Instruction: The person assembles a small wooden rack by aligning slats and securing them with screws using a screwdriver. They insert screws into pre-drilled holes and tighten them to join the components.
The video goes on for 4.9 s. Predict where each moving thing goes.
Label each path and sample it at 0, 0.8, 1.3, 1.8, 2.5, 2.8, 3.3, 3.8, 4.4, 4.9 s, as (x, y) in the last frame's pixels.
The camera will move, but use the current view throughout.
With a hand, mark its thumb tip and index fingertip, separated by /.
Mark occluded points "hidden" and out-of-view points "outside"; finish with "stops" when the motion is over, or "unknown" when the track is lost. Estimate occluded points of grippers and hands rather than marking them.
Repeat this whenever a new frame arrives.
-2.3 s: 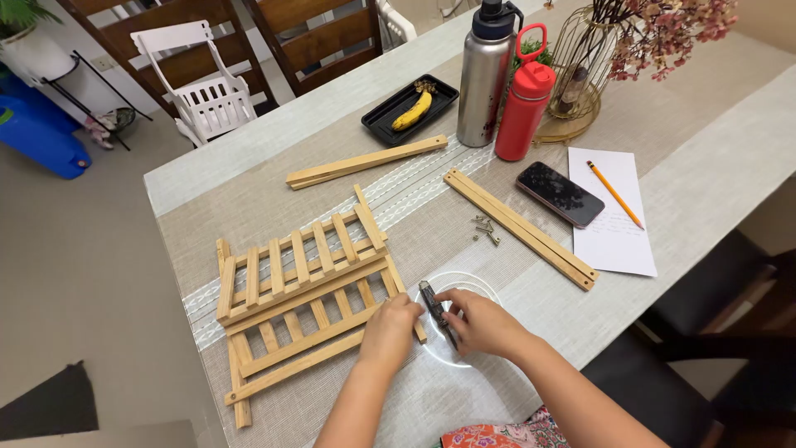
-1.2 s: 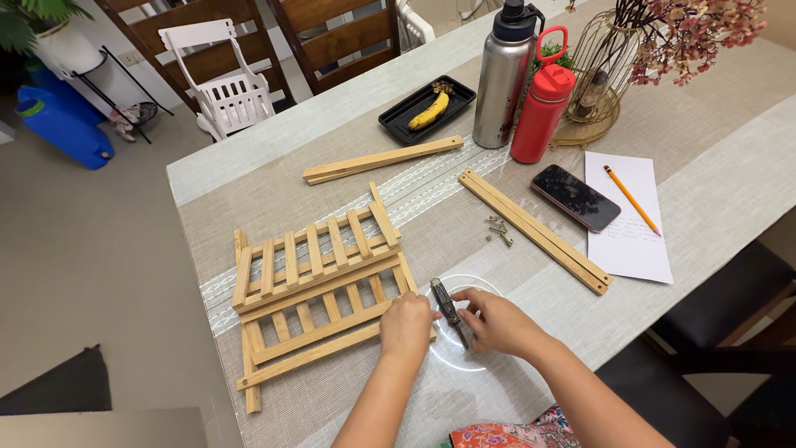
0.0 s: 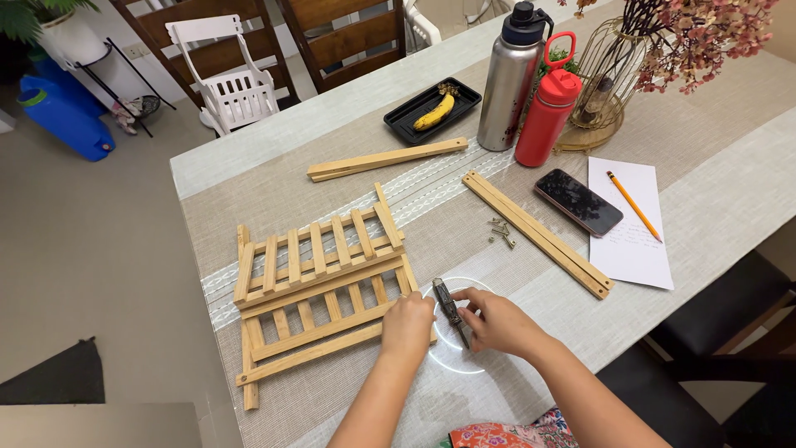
slatted wooden rack: (323, 285) (323, 285) (323, 285) (323, 285) (323, 285) (323, 285) (323, 285) (336, 282) (349, 275) (375, 251)
left hand: (433, 316)/(427, 310) (435, 323)/(421, 313) (426, 300)/(415, 301) (378, 321)/(357, 303) (379, 321)/(358, 304) (379, 321)/(357, 303) (378, 321)/(357, 303) (332, 331)/(316, 307) (301, 389)/(272, 366) (353, 361)/(323, 344)
right hand: (459, 314)/(451, 302) (460, 313)/(454, 299) (459, 315)/(451, 301) (415, 318)/(416, 302) (416, 315)/(423, 310) (438, 297)/(445, 296) (499, 256)/(499, 251) (403, 322)/(390, 300) (449, 306)/(414, 277) (473, 266)/(463, 229)

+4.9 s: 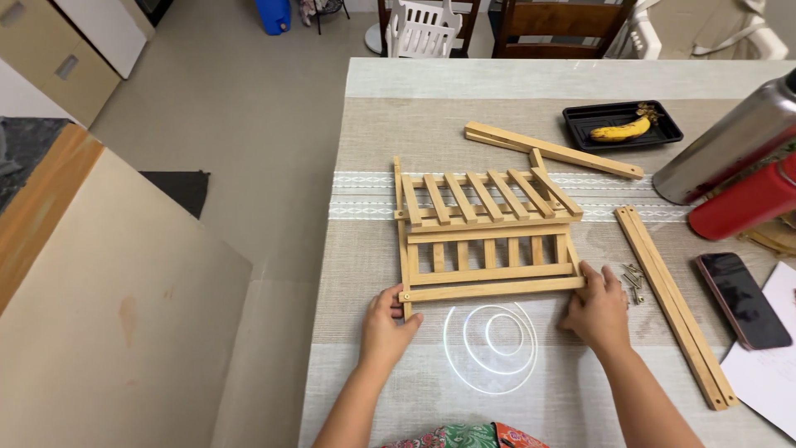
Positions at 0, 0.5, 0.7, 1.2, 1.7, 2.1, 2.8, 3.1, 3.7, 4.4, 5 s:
black-handled screwdriver: hidden (601, 346) (608, 344) (601, 275) (394, 264) (387, 266) (375, 274) (373, 275) (379, 276) (381, 285) (429, 282)
left hand: (421, 315)/(401, 285) (416, 314)/(395, 284) (416, 313)/(396, 282) (405, 296)/(400, 282) (407, 294)/(402, 279) (406, 293)/(402, 279) (406, 294)/(402, 279) (407, 295)/(403, 280) (408, 296)/(404, 282) (401, 297)/(391, 259) (382, 290)/(412, 270)
right hand: (571, 301)/(584, 262) (586, 326)/(591, 295) (594, 317)/(595, 293) (612, 271)/(629, 233) (421, 262)/(429, 234) (412, 269)/(427, 245) (401, 263)/(428, 260) (398, 268)/(423, 258) (402, 270)/(423, 256) (401, 280)/(405, 265) (442, 311)/(429, 282)

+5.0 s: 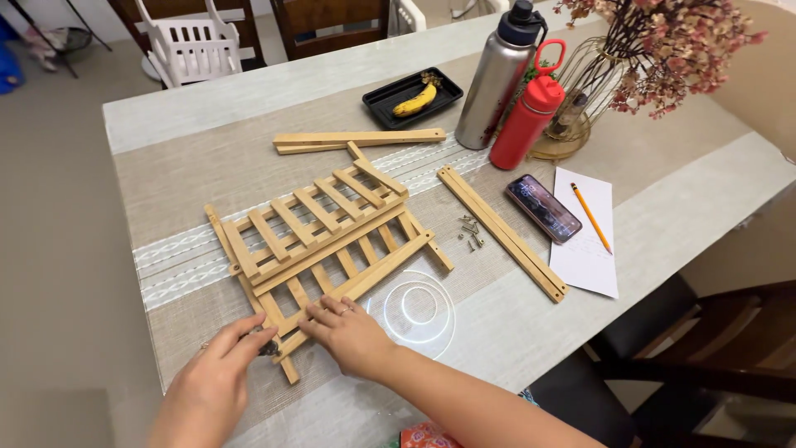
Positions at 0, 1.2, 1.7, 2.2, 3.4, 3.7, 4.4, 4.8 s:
left hand: (244, 361)/(270, 321) (285, 360)/(295, 339) (295, 301)/(291, 356) (247, 316)/(288, 345) (234, 321)/(271, 355) (321, 313)/(311, 347) (247, 324)/(281, 354) (267, 302)/(283, 336)
right hand: (328, 339)/(301, 318) (331, 346)/(310, 323) (328, 350)/(309, 328) (331, 348)/(310, 326) (335, 349)/(307, 324) (330, 348)/(317, 336) (337, 350)/(306, 325) (334, 348)/(303, 324)

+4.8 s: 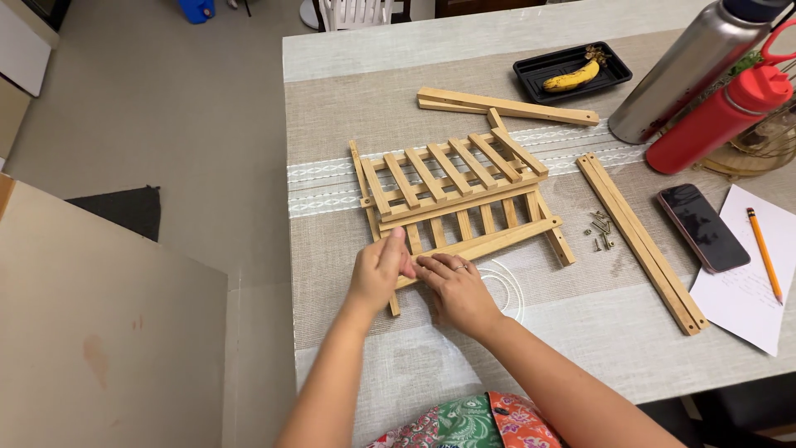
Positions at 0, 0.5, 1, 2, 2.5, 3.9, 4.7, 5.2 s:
left hand: (397, 232)/(402, 266) (389, 243)/(408, 260) (395, 289)/(389, 270) (394, 288)/(394, 279) (396, 285)/(394, 273) (404, 273)/(392, 263) (411, 276)/(392, 256) (401, 274)/(394, 262)
right hand: (435, 295)/(414, 264) (426, 280)/(413, 253) (371, 265)/(390, 252) (375, 271)/(391, 258) (385, 254)/(398, 250) (386, 268)/(389, 250) (379, 251)/(404, 259) (370, 251)/(394, 251)

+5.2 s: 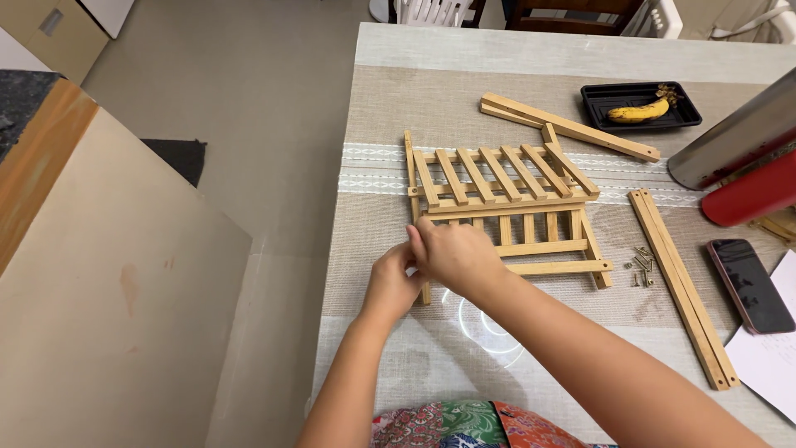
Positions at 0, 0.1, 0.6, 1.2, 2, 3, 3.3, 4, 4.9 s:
left hand: (430, 266)/(425, 253) (431, 268)/(424, 257) (431, 267)/(422, 250) (424, 269)/(413, 247) (432, 274)/(423, 256) (434, 272)/(425, 252) (430, 269)/(419, 251) (429, 270)/(425, 248) (431, 264)/(427, 237)
right hand: (407, 236)/(429, 242) (405, 247)/(423, 245) (424, 258)/(429, 248) (415, 252)/(428, 244) (426, 268)/(424, 259) (430, 267)/(424, 254) (423, 270)/(425, 248) (421, 265)/(428, 251) (429, 264)/(424, 246)

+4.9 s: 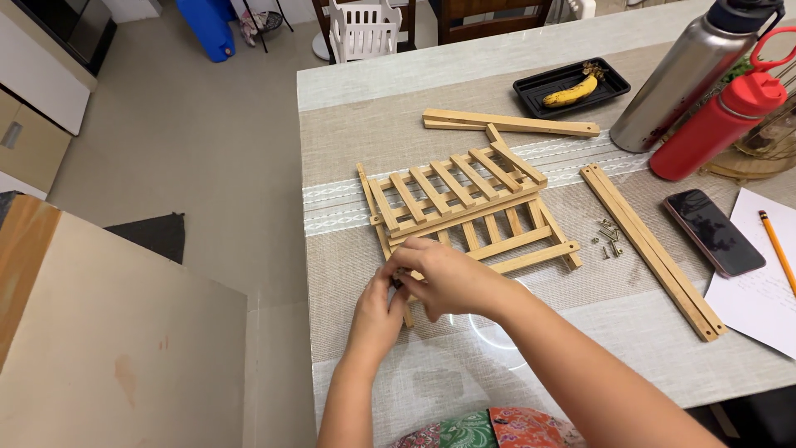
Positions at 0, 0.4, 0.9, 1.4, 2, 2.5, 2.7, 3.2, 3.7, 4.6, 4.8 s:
left hand: (407, 287)/(397, 262) (406, 289)/(394, 257) (407, 287)/(391, 261) (410, 289)/(396, 270) (404, 291)/(393, 273) (407, 290)/(399, 279) (408, 290)/(393, 266) (408, 291)/(401, 285) (404, 292)/(396, 280) stops
right hand: (397, 289)/(389, 273) (393, 288)/(392, 270) (389, 292)/(388, 274) (394, 286)/(395, 271) (387, 286)/(389, 263) (387, 289)/(396, 273) (390, 298)/(391, 279) (385, 288)/(393, 271) (386, 299)/(379, 288) (387, 292)/(369, 281) (390, 304)/(377, 284)

